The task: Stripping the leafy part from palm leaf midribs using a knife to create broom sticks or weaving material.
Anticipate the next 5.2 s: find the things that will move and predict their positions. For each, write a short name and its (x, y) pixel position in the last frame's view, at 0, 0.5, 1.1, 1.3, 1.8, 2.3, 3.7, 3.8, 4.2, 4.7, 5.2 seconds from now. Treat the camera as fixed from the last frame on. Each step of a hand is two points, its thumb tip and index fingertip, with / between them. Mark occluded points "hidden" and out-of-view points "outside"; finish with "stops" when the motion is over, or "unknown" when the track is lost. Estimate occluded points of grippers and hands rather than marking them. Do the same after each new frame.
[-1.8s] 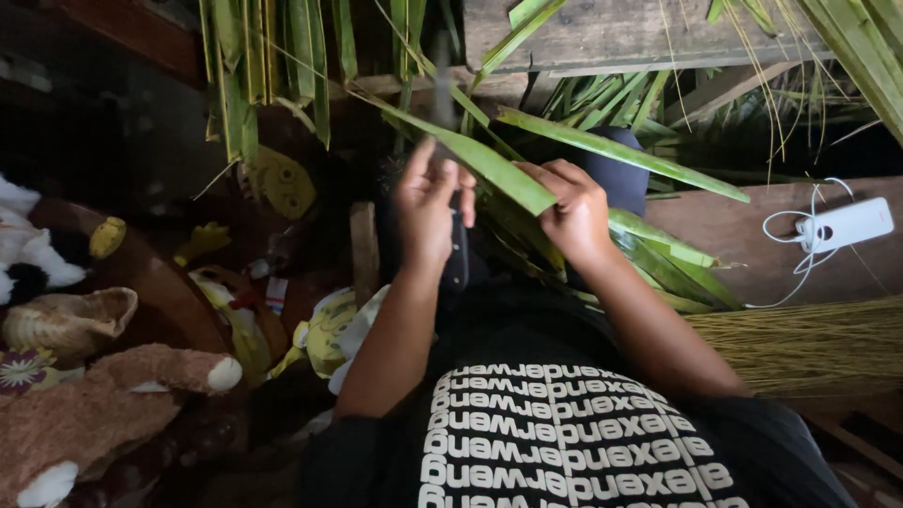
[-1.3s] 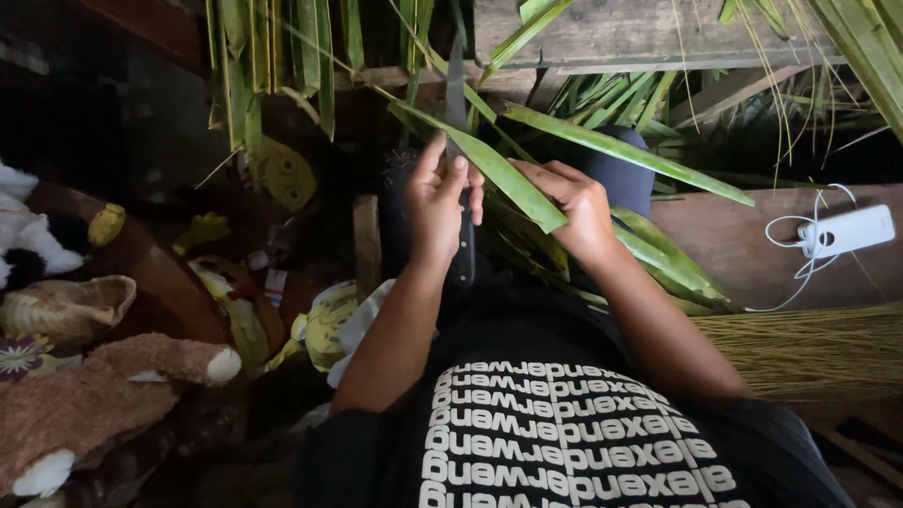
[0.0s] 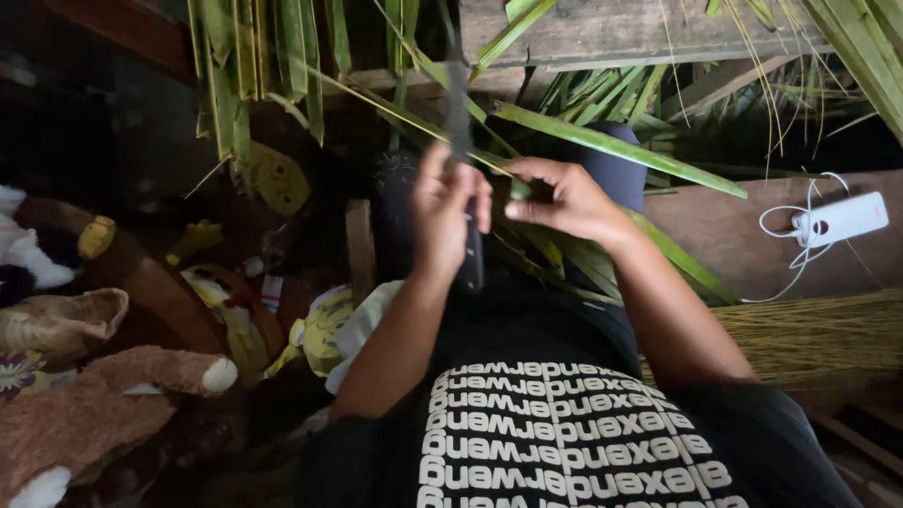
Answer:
black-handled knife: (460, 152) (477, 175) (447, 157) (511, 190) (517, 197) (517, 188) (479, 168) (471, 162) (444, 145) (507, 159) (506, 157)
palm leaflet with thin midrib: (420, 124) (424, 112) (416, 136) (421, 117) (418, 149) (421, 157) (425, 144) (420, 142) (418, 134) (455, 148) (457, 146)
left hand: (464, 166)/(455, 136) (478, 188)/(430, 131) (450, 173)/(440, 128) (506, 205)/(499, 153) (508, 210)/(512, 177) (511, 199)/(520, 175) (476, 188)/(475, 162) (469, 177)/(469, 155) (442, 164)/(445, 147) (502, 180)/(503, 156) (500, 172)/(500, 154)
right hand: (506, 214)/(496, 175) (551, 188)/(525, 171) (531, 207)/(531, 225) (533, 191)/(532, 206) (533, 190)/(538, 194) (541, 185)/(538, 174) (532, 209)/(518, 212) (532, 208)/(526, 215) (508, 206)/(517, 217) (519, 195)/(515, 197) (533, 191)/(536, 213)

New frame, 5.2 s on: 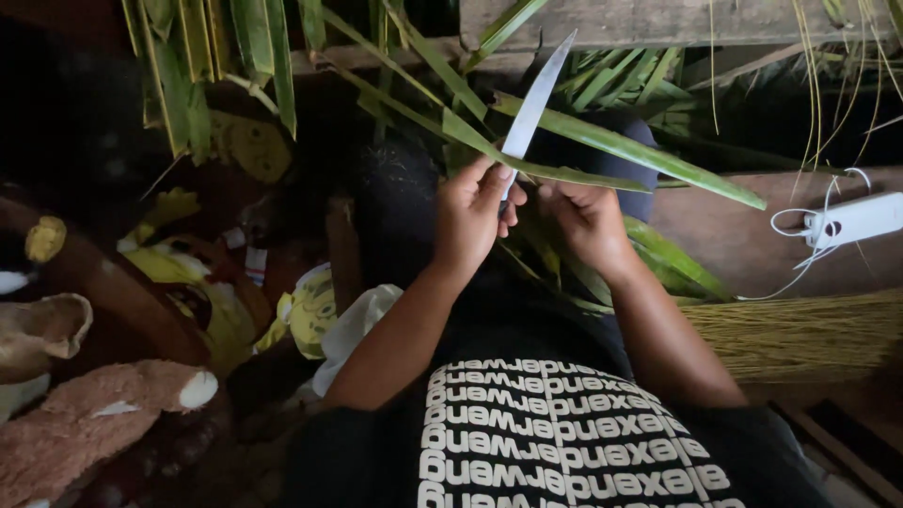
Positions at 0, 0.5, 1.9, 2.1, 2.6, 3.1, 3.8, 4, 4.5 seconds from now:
black-handled knife: (514, 152) (452, 113) (542, 206) (526, 188) (481, 162) (515, 179) (484, 170) (507, 178) (514, 184)
palm leaflet with thin midrib: (459, 137) (482, 112) (443, 117) (432, 114) (410, 107) (427, 97) (407, 95) (440, 88) (437, 96)
left hand: (505, 170)/(506, 147) (451, 123)/(460, 98) (535, 217)/(537, 162) (521, 200)/(520, 161) (480, 170)/(477, 134) (512, 188)/(505, 146) (479, 178)/(469, 138) (504, 190)/(490, 145) (511, 197)/(500, 154)
right hand: (541, 191)/(544, 216) (582, 199)/(564, 190) (567, 214)/(552, 192) (566, 215)/(553, 195) (566, 223)/(554, 200) (569, 209)/(557, 186) (536, 234)/(548, 181) (535, 193)/(528, 174) (534, 190)/(531, 183)

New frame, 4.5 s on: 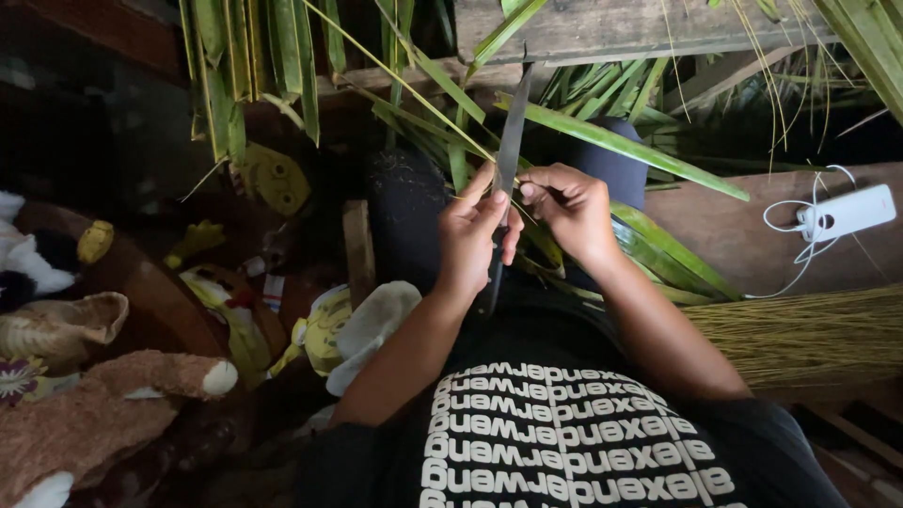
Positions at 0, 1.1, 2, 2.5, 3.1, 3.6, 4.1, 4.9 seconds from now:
black-handled knife: (504, 183) (464, 161) (517, 193) (502, 182) (483, 179) (488, 184) (505, 191) (493, 187)
palm leaflet with thin midrib: (430, 107) (407, 116) (431, 111) (418, 105) (413, 119) (426, 112) (418, 119) (413, 121)
left hand: (502, 195)/(490, 157) (465, 173)/(451, 137) (514, 207)/(508, 164) (499, 196)/(490, 155) (480, 187)/(472, 151) (482, 196)/(476, 165) (502, 201)/(494, 166) (490, 193)/(482, 159)
right hand: (522, 187)/(519, 181) (531, 235)/(521, 184) (538, 200)/(536, 194) (534, 201)/(530, 192) (536, 215)/(530, 206) (519, 207)/(508, 197) (519, 196)/(513, 194) (530, 204)/(525, 200)

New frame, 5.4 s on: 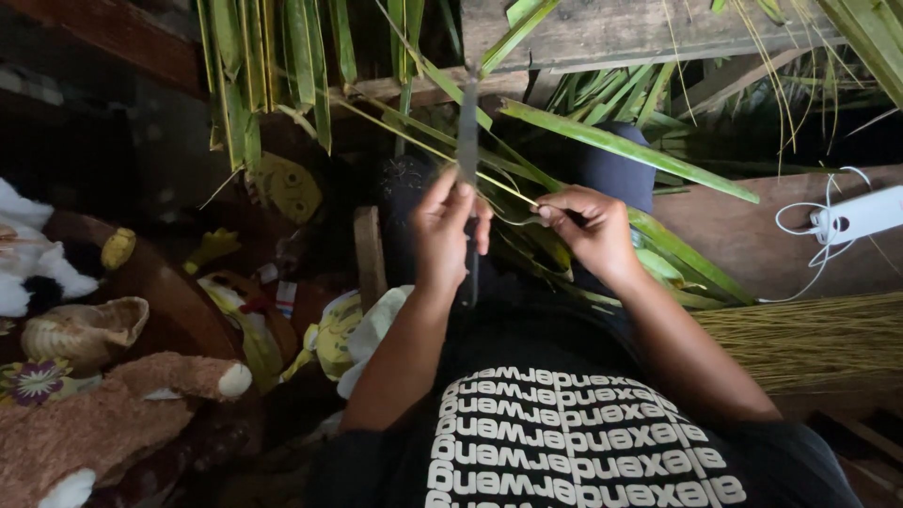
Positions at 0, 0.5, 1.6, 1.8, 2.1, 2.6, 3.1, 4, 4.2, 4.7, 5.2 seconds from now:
black-handled knife: (467, 176) (520, 200) (498, 186) (465, 172) (516, 197) (462, 168) (517, 195) (524, 202) (498, 189) (493, 187) (491, 188)
palm leaflet with thin midrib: (423, 145) (433, 129) (432, 133) (432, 145) (432, 127) (431, 125) (452, 122) (451, 127) (444, 131) (444, 127) (445, 137)
left hand: (464, 187)/(458, 157) (516, 212)/(510, 178) (494, 196)/(488, 168) (467, 182)/(464, 155) (516, 209)/(507, 170) (461, 177)/(447, 141) (512, 207)/(503, 172) (517, 214)/(512, 175) (495, 198)/(488, 163) (490, 195)/(481, 158) (488, 197)/(478, 160)
right hand: (540, 212)/(537, 210) (538, 201)/(533, 196) (541, 203)/(536, 202) (545, 204)/(540, 203) (546, 197)/(543, 196) (547, 204)/(543, 201) (529, 194)/(528, 197) (534, 205)/(531, 201) (534, 207)/(531, 203) (532, 203)/(529, 197) (527, 199)/(524, 193)

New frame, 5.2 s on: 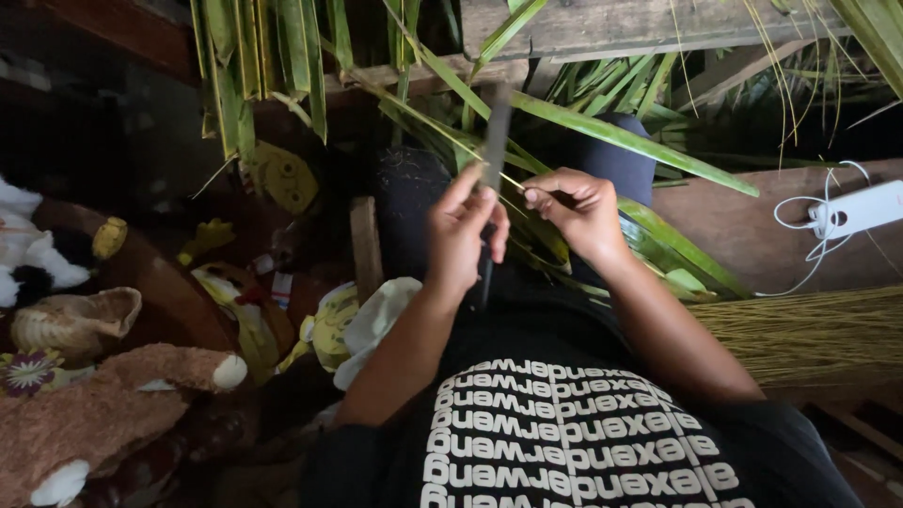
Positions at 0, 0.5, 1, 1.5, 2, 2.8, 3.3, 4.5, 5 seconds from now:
black-handled knife: (491, 183) (518, 198) (487, 180) (479, 180) (530, 205) (489, 181) (486, 180) (446, 166) (512, 198)
palm leaflet with thin midrib: (444, 131) (452, 132) (468, 144) (485, 150) (500, 163) (512, 169) (512, 170) (523, 174) (526, 177)
left hand: (487, 193)/(477, 155) (519, 207)/(508, 164) (487, 188)/(475, 145) (480, 189)/(462, 142) (529, 217)/(519, 169) (489, 195)/(473, 150) (486, 191)/(470, 148) (445, 181)/(423, 140) (513, 214)/(495, 162)
right hand: (527, 195)/(524, 189) (529, 191)/(528, 185) (536, 193)/(537, 189) (546, 191)/(548, 185) (536, 184)/(540, 183) (542, 189)/(543, 184) (543, 189)/(542, 185) (539, 188)/(539, 182) (517, 180)/(518, 177)

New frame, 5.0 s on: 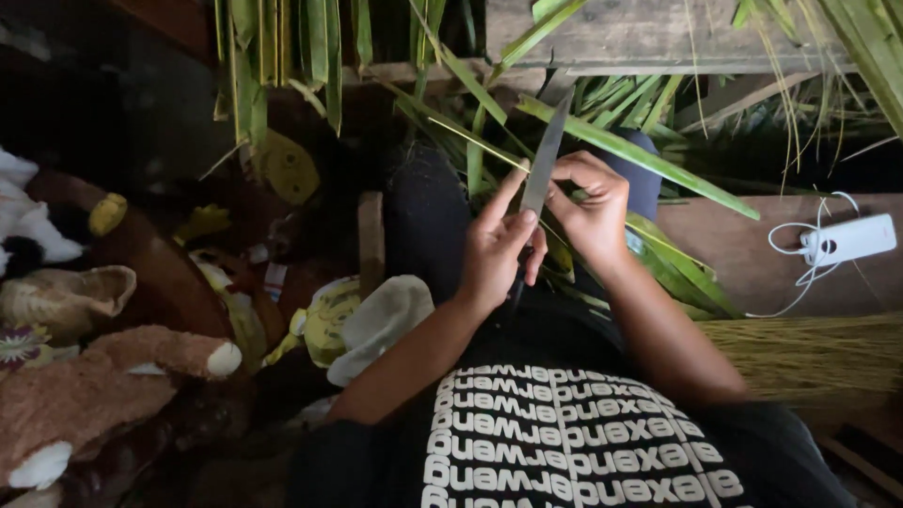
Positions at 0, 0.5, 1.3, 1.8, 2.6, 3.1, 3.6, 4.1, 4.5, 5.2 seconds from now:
black-handled knife: (532, 200) (495, 184) (474, 172) (521, 192) (523, 193) (529, 197) (537, 205) (541, 210) (514, 190) (531, 198)
left hand: (532, 216)/(518, 164) (492, 198)/(477, 150) (474, 187)/(452, 138) (517, 208)/(506, 155) (517, 209)/(500, 149) (526, 212)/(520, 158) (531, 220)/(531, 174) (534, 228)/(532, 169) (513, 208)/(515, 156) (523, 215)/(524, 167)
right hand: (537, 183)/(539, 180) (534, 190)/(536, 186) (538, 187)/(540, 187) (543, 187)/(542, 190) (545, 187)/(546, 191) (553, 195)/(548, 195) (550, 197)/(546, 198) (554, 196)/(550, 194) (552, 196)/(546, 204) (548, 192)/(543, 195)

